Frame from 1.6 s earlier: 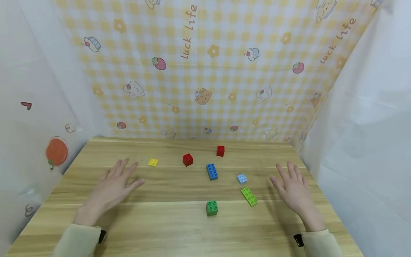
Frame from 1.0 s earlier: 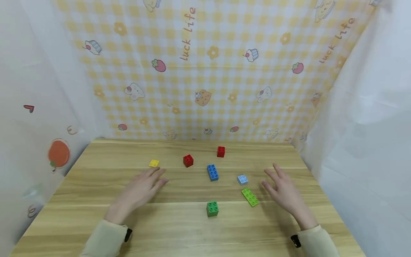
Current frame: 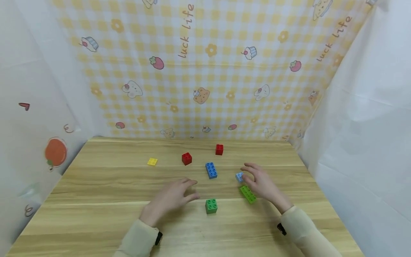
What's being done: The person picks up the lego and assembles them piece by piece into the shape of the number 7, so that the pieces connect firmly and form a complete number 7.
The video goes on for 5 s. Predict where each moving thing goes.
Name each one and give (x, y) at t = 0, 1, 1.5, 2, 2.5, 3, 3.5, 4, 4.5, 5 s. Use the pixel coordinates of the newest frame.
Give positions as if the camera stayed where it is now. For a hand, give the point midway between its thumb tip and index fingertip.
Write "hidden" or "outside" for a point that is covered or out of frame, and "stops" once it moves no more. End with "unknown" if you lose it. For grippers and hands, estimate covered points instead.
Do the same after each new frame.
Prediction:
left hand: (196, 191) (208, 210) stops
right hand: (240, 174) (221, 173) (210, 165) (198, 159) (200, 153) (214, 144) (217, 147) (217, 151) (216, 149) (213, 147)

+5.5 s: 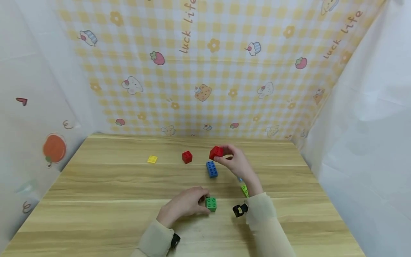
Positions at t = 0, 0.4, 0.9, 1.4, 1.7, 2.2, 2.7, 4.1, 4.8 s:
red square lego brick: (216, 153) (218, 171) (218, 187) (216, 197) (214, 199) stops
right hand: (213, 154) (216, 172) (215, 188) (212, 199) (210, 201) (210, 203) stops

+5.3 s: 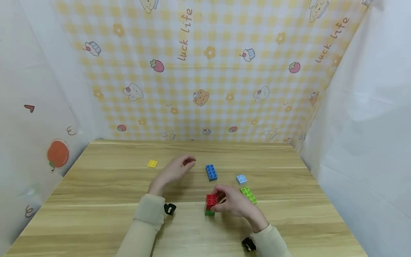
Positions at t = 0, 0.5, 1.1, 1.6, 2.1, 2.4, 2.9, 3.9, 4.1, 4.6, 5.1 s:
red square lego brick: (186, 160) (186, 160) (187, 160) (188, 161) (188, 164) (190, 166) (194, 174) (209, 192) (211, 193) stops
left hand: (193, 164) (188, 150) (186, 158) (186, 162) (186, 165) (188, 167) (194, 175) (210, 194) (212, 195) stops

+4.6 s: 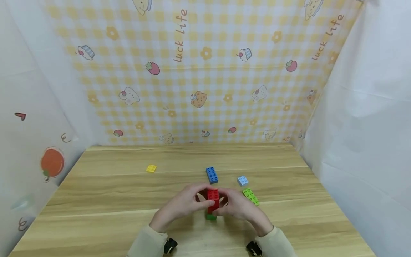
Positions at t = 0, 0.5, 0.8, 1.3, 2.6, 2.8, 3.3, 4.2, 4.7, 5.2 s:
right hand: (208, 209) (208, 209) (207, 209) (207, 209) (207, 209) (207, 210) (207, 210) (207, 210) (216, 206) (231, 201)

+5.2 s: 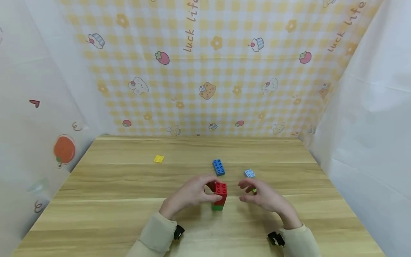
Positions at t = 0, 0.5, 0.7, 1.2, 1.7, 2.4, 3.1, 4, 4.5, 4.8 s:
lime green flat lego plate: (255, 191) (255, 191) (255, 191) (256, 189) (255, 187) (247, 169) (236, 165) (218, 184) (216, 186) (216, 187)
right hand: (237, 193) (252, 189) (255, 187) (255, 191) (255, 193) (247, 173) (234, 169) (217, 189) (214, 190) (215, 192)

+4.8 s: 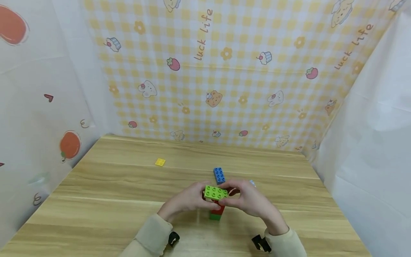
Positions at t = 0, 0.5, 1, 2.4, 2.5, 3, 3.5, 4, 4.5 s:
left hand: (217, 202) (218, 202) (218, 203) (214, 199) (213, 199) (198, 191) (189, 183) (172, 173) (156, 161)

